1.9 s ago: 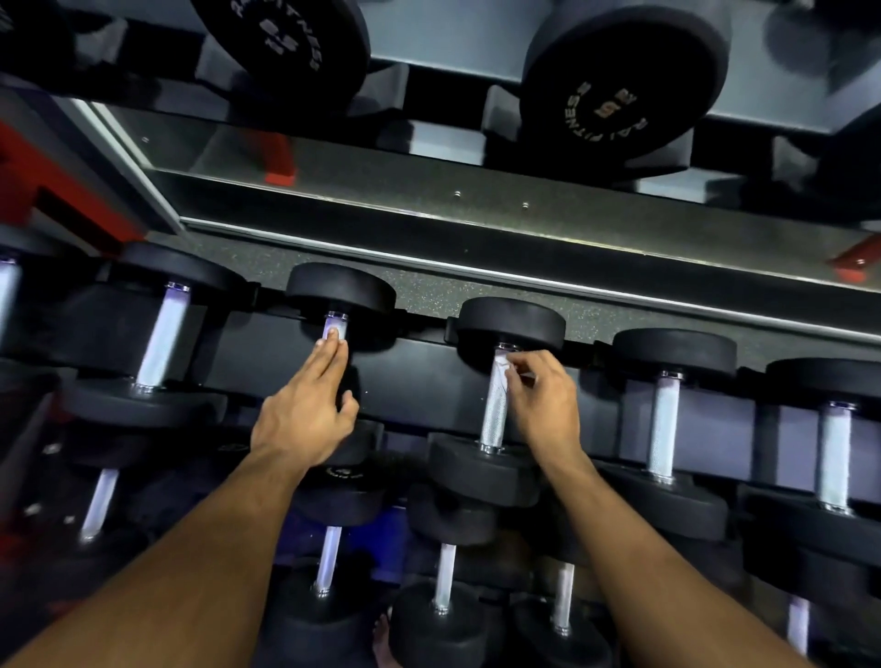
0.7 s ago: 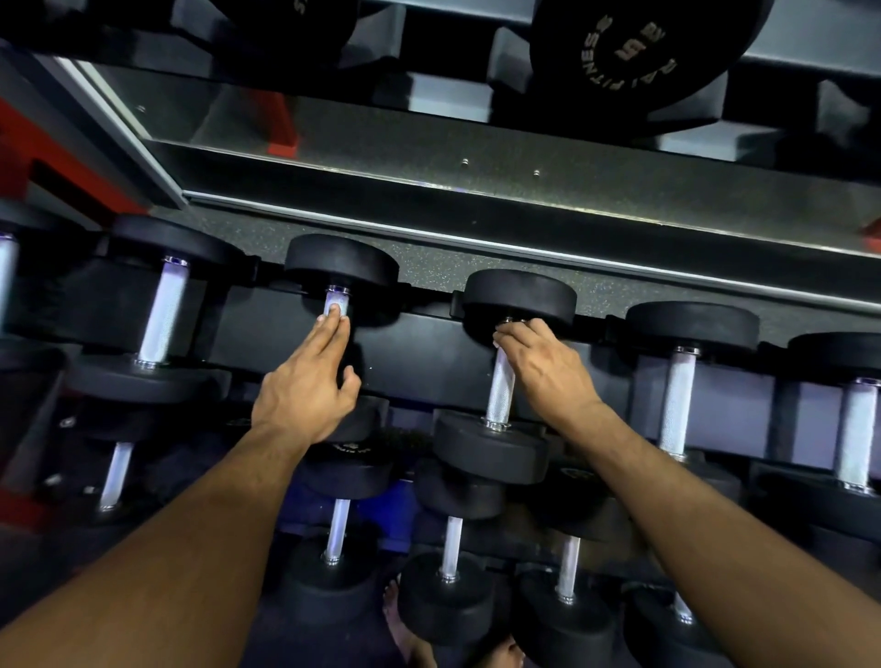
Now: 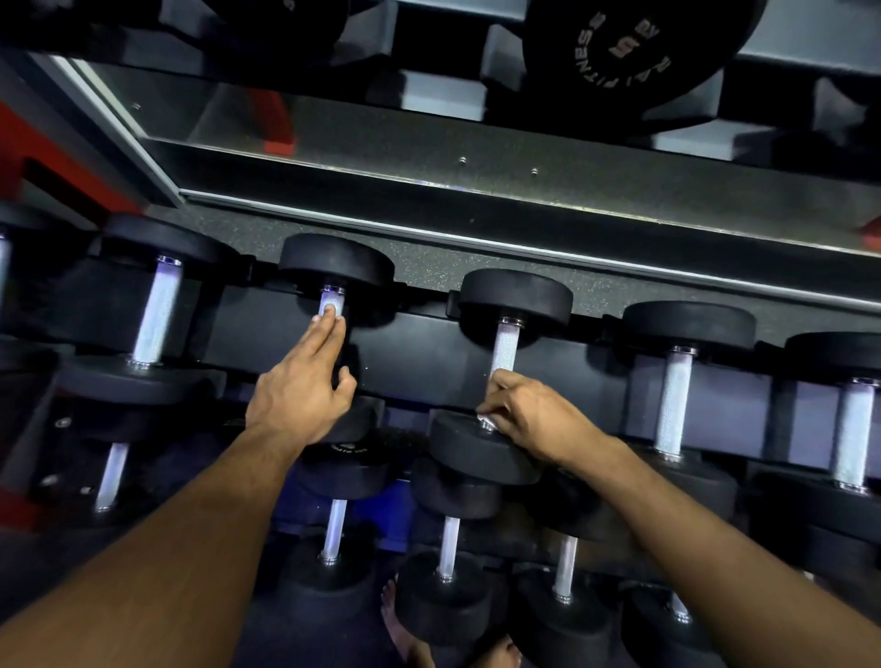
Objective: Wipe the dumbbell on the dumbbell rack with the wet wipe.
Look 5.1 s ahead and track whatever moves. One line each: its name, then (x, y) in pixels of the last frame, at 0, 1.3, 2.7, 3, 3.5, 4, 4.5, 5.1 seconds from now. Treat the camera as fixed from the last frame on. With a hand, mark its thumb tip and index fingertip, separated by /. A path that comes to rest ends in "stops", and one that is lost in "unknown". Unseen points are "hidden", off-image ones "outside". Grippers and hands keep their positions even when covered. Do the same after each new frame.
small white wet wipe: (486, 419) (513, 377) hidden hidden hidden (477, 400) (502, 342) (498, 397)
right hand: (489, 416)/(481, 415) (513, 379)/(512, 372) (484, 354)/(493, 364) (496, 398)/(498, 403) (473, 357)/(480, 361) (495, 386)/(480, 388) (518, 338)/(496, 328) (511, 386)/(490, 385)

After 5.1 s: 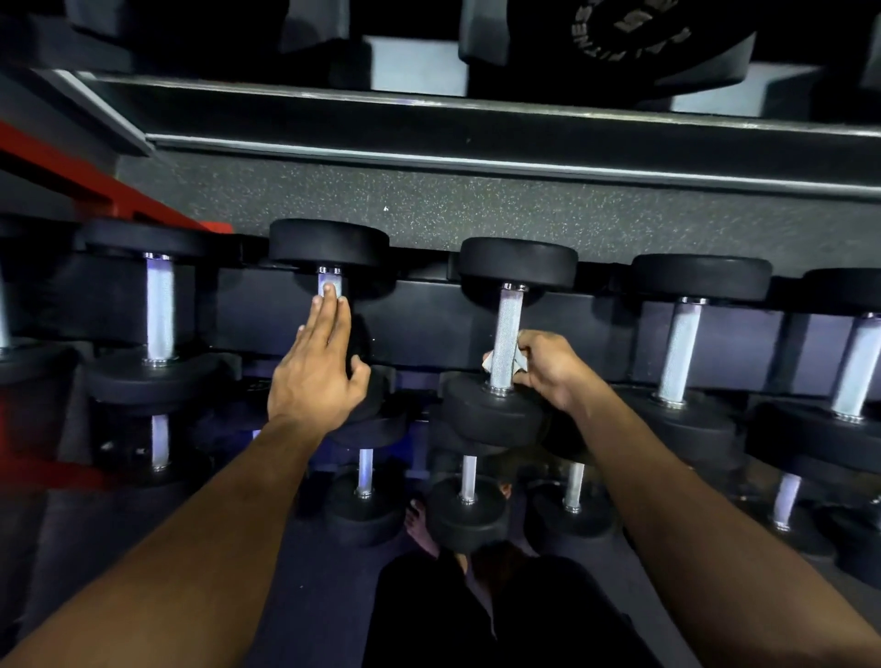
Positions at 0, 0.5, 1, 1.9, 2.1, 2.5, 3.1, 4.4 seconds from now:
small white wet wipe: (504, 362) (506, 342) (512, 374) (314, 425) (282, 420) (292, 358) (290, 278) (299, 365)
left hand: (354, 362)/(338, 306) (354, 362)/(341, 309) (353, 364)/(342, 308) (148, 389)/(124, 328) (158, 363)/(129, 298) (159, 359)/(137, 292) (159, 361)/(143, 295) (146, 361)/(150, 300)
right hand: (517, 350)/(495, 351) (516, 338)/(491, 343) (509, 382)/(512, 374) (320, 429)/(313, 417) (292, 419)/(280, 412) (297, 358)/(293, 346) (302, 292)/(296, 278) (296, 364)/(306, 365)

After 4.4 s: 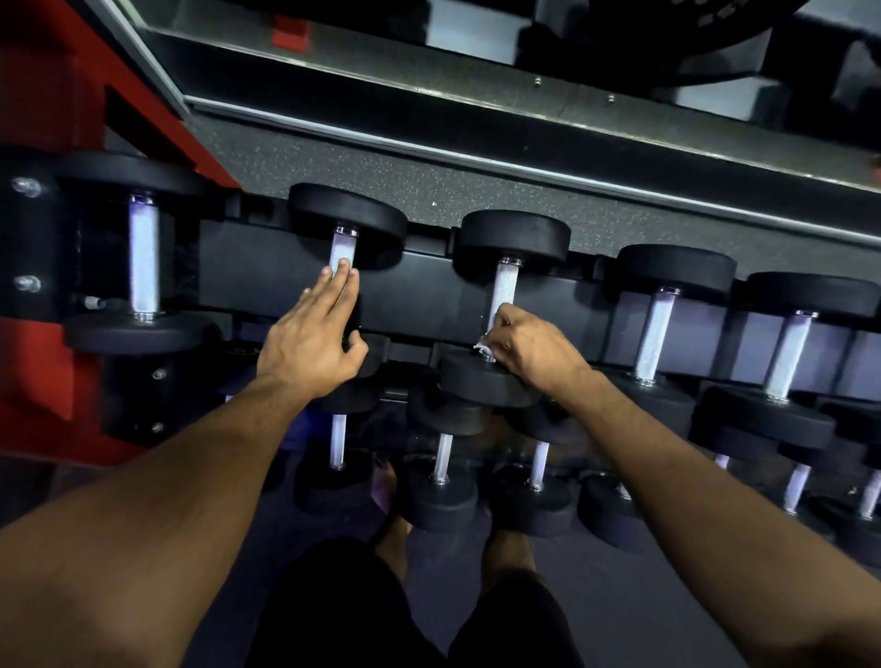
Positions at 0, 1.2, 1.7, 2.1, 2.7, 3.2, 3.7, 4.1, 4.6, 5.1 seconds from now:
small white wet wipe: (485, 348) (489, 303) (498, 339) (514, 281) (509, 322) (504, 330) (494, 291) hidden hidden hidden
right hand: (486, 348)/(489, 349) (498, 305)/(494, 300) (515, 329)/(508, 322) (516, 284)/(518, 280) (513, 320)/(511, 309) (511, 332)/(508, 324) (508, 296)/(496, 291) (494, 320)/(499, 325) (494, 303)/(512, 316) (487, 346)/(487, 350)

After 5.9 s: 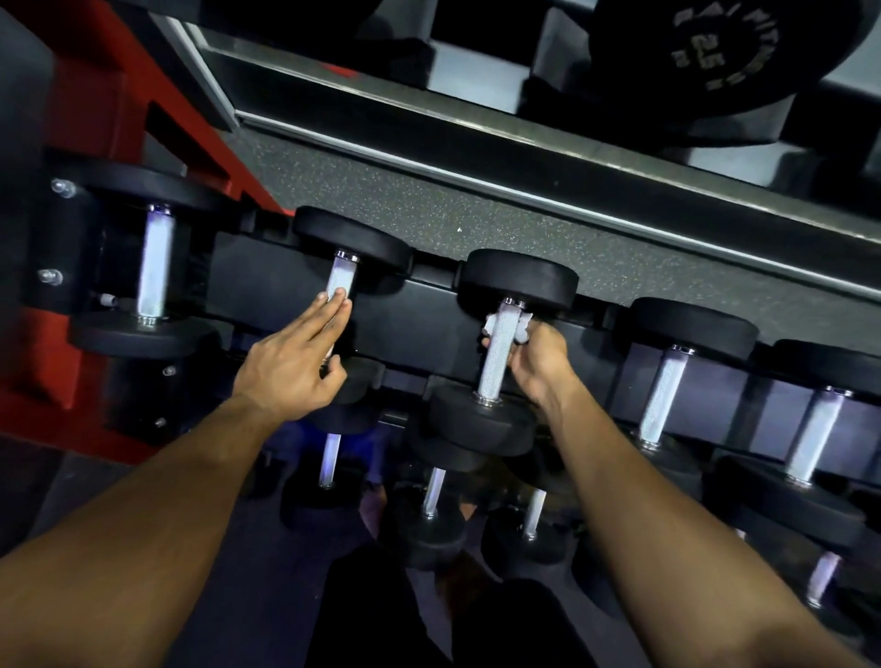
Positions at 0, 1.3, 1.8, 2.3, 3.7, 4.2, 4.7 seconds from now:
small white wet wipe: (505, 326) hidden (399, 395) (299, 372) (321, 269) (301, 331) (320, 280)
left hand: (333, 360)/(348, 304) (330, 364)/(345, 306) (189, 383)/(197, 311) (155, 305)/(130, 239) (144, 295)/(142, 236) (143, 296)/(145, 238) (144, 299)/(148, 239)
right hand: (514, 326)/(494, 317) (514, 372)/(496, 382) (419, 398)/(396, 384) (320, 382)/(304, 363) (331, 299)/(320, 282) (303, 342)/(308, 341) (324, 298)/(325, 288)

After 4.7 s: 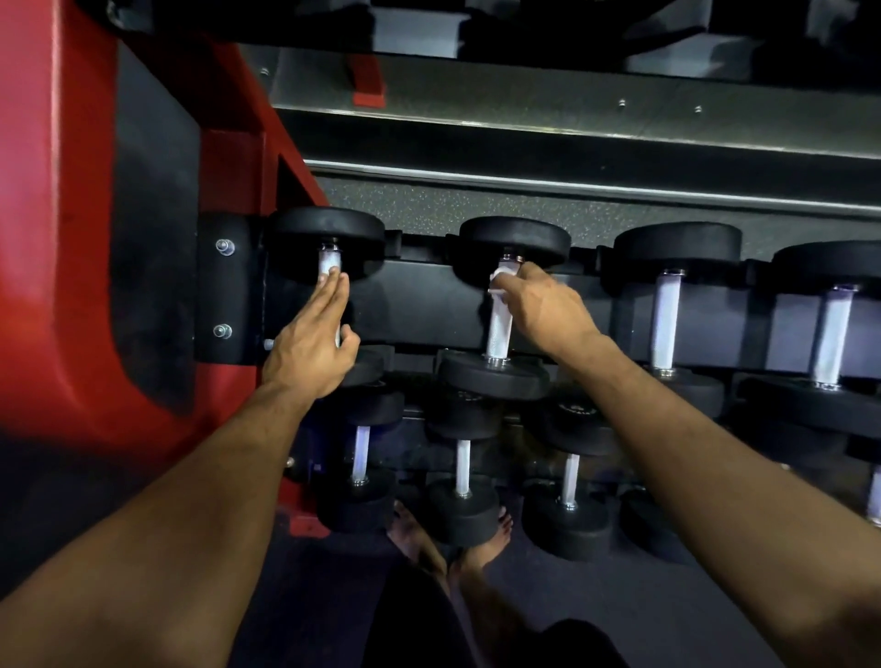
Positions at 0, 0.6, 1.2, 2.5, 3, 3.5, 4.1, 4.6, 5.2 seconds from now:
small white wet wipe: (500, 282) (501, 330) (514, 333) (474, 282) hidden hidden (527, 290) (479, 331) (503, 282)
left hand: (343, 329)/(339, 274) (343, 329)/(341, 275) (343, 329)/(341, 274) (368, 351)/(350, 293) (367, 348)/(351, 297) stops
right hand: (508, 299)/(504, 289) (505, 334)/(498, 326) (518, 337)/(512, 343) (483, 287)/(482, 286) (482, 339)/(501, 349) (481, 302)/(492, 303) (533, 302)/(514, 288) (514, 296)/(487, 316) (513, 291)/(501, 274)

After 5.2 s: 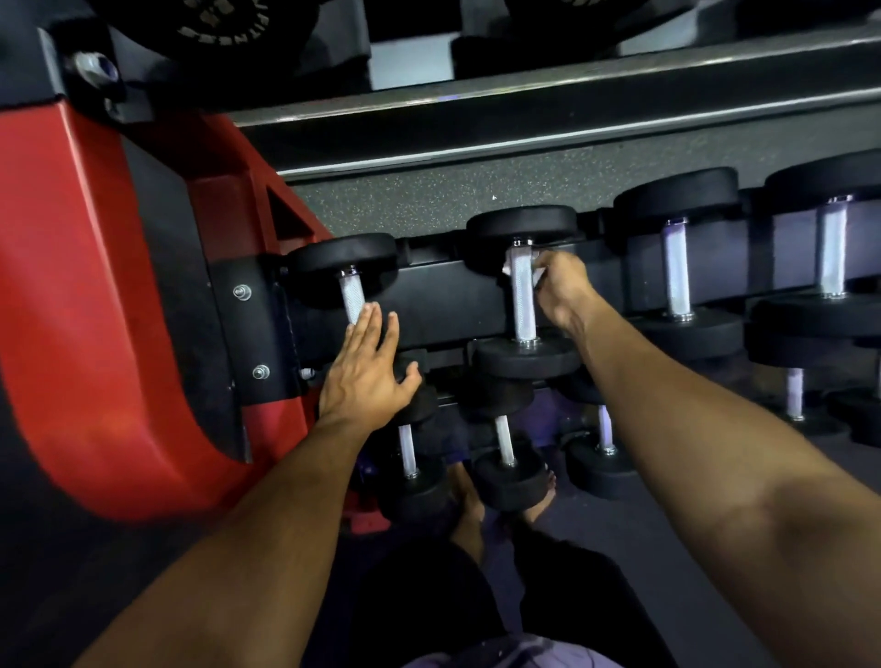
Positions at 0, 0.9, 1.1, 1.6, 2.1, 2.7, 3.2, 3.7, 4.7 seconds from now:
small white wet wipe: (520, 269) (647, 412) (679, 465) (597, 572) (354, 575) (361, 334) (340, 287) (334, 316) (353, 328)
left hand: (411, 365)/(385, 317) (474, 404)/(448, 323) (500, 450)/(476, 357) (338, 534)/(281, 443) (92, 481)/outside (95, 303)/(7, 210) stops
right hand: (531, 275)/(517, 261) (676, 409)/(636, 398) (708, 464)/(669, 456) (602, 569)/(592, 552) (342, 567)/(364, 563) (372, 343)/(364, 336) (349, 300)/(345, 290) (345, 333)/(344, 327) (359, 340)/(366, 332)

